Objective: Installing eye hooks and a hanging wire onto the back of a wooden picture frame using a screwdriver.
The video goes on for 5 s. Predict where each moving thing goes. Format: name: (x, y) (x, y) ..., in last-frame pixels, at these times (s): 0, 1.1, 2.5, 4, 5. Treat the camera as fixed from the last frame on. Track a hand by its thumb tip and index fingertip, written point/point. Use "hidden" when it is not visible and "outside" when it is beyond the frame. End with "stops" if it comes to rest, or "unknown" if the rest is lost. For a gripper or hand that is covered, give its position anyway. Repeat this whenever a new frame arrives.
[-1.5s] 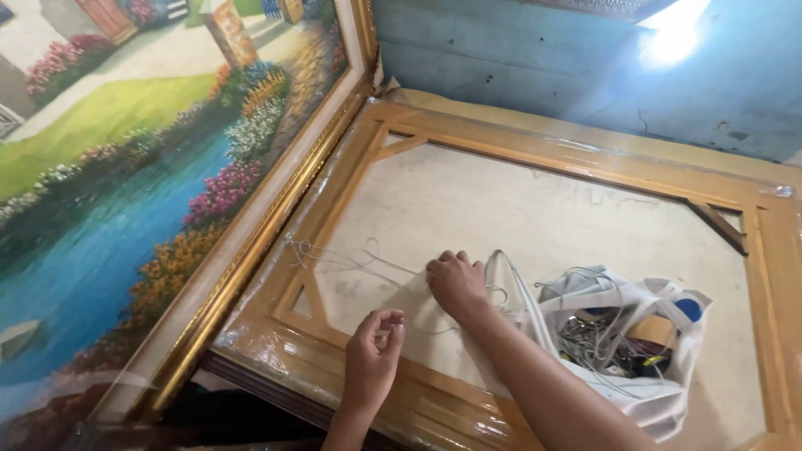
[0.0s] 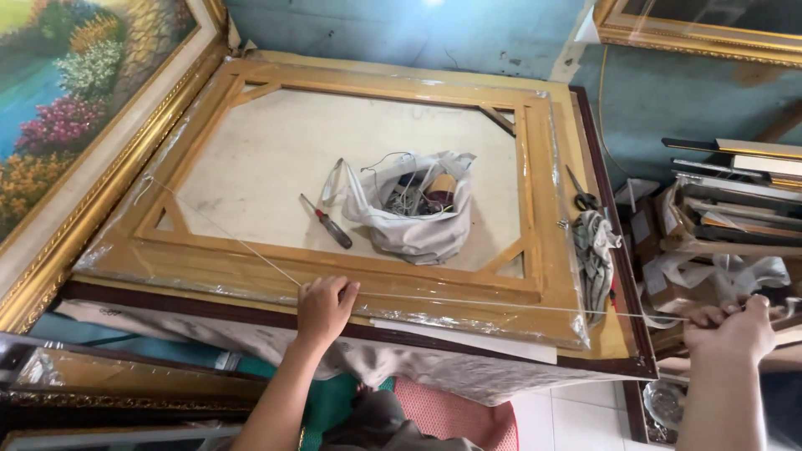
white hanging wire: (382, 297) (557, 207) (535, 302) (529, 224) (561, 222)
left hand: (358, 283)/(348, 293) (541, 207)/(552, 202) (552, 216)/(556, 213) (557, 223)/(564, 220) (556, 216)/(563, 218)
right hand: (748, 297)/(745, 304) (573, 222)/(576, 229) (563, 226)/(564, 234) (598, 199)/(602, 201) (555, 229)/(560, 236)

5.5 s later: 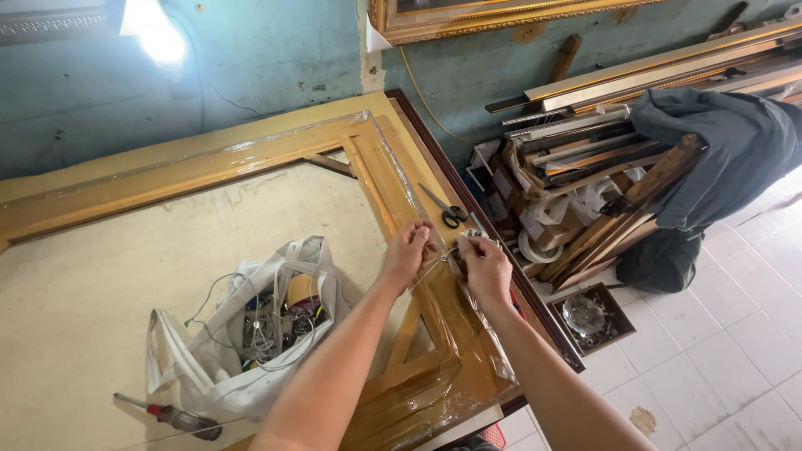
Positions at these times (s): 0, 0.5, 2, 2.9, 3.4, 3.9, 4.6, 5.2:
white hanging wire: (432, 264) (462, 261) outside outside (392, 420) (316, 441) (301, 408) (302, 409)
left hand: (430, 236)/(435, 231) (454, 266)/(456, 252) outside outside (393, 440)/(378, 422) (460, 327)/(447, 349) (435, 330)/(436, 345) (419, 307)/(425, 327)
right hand: (460, 247)/(462, 246) (473, 270)/(468, 250) (458, 354)/(447, 346) (438, 370)/(427, 366) (457, 390)/(446, 386) (461, 383)/(455, 373) (438, 318)/(432, 317) (442, 304)/(443, 301)

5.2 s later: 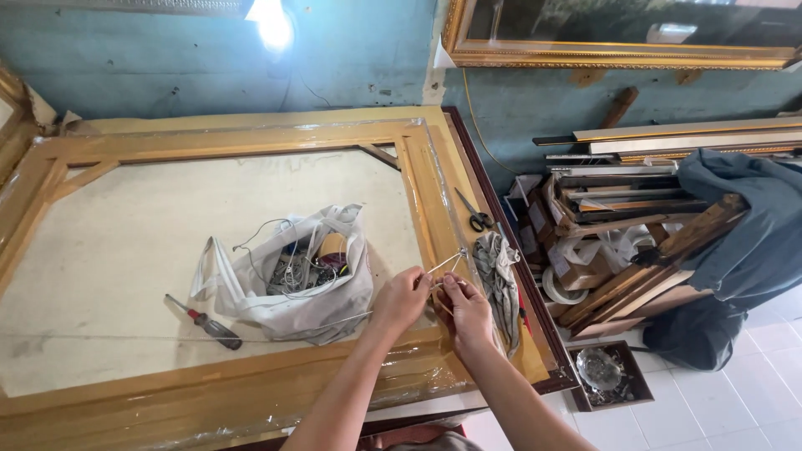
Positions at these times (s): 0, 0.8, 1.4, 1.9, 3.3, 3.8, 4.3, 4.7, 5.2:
white hanging wire: (307, 333) (304, 335) (271, 330) (260, 331) (246, 314) (246, 310) (252, 319) (253, 321) (259, 323)
left hand: (426, 273)/(428, 293) (407, 251)/(402, 265) (425, 279)/(429, 303) (430, 286)/(418, 300) (425, 285)/(424, 283) (426, 285)/(426, 283) (429, 279)/(420, 279) (434, 270)/(420, 261) (440, 273)/(426, 267)
right hand: (447, 278)/(448, 278) (547, 238)/(530, 240) (437, 268)/(437, 258) (434, 288)/(422, 279) (432, 279)/(424, 272) (434, 284)/(425, 276) (431, 284)/(423, 272) (450, 288)/(443, 251) (482, 256)/(483, 246)

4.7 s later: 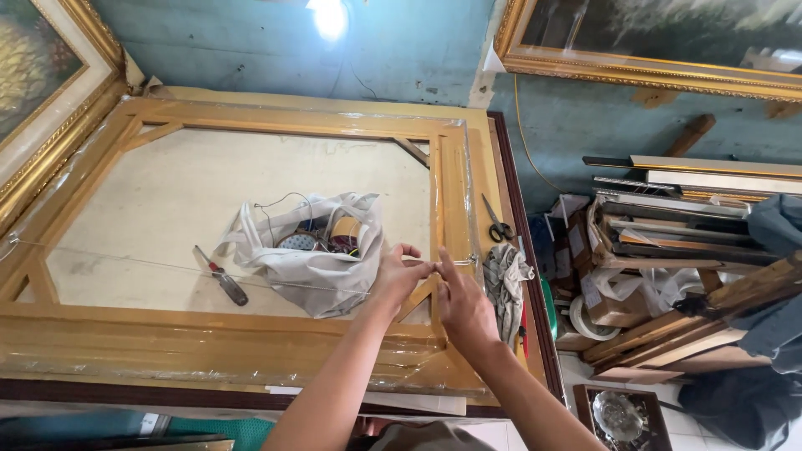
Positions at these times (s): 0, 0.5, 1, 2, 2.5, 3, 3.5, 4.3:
white hanging wire: (257, 283) (261, 286) (287, 303) (120, 300) stops
left hand: (432, 268)/(421, 257) (434, 271)/(423, 263) (407, 306)/(403, 302) outside outside outside outside outside
right hand: (443, 288)/(443, 251) (484, 263)/(487, 253) (412, 301)/(414, 285) outside outside outside outside outside

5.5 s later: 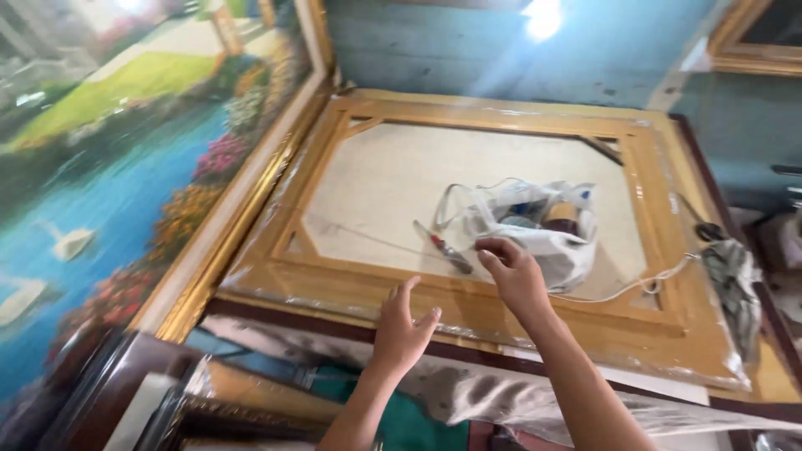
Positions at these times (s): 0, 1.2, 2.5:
red and black screwdriver: (445, 249) (448, 244) (558, 151)
white cloth bag of supplies: (533, 231) (533, 231) (596, 150)
left hand: (435, 308)/(418, 278) (457, 237)/(438, 240) (562, 89)/(535, 70)
right hand: (481, 256)/(476, 246) (535, 192)/(530, 180) (605, 178)/(601, 186)

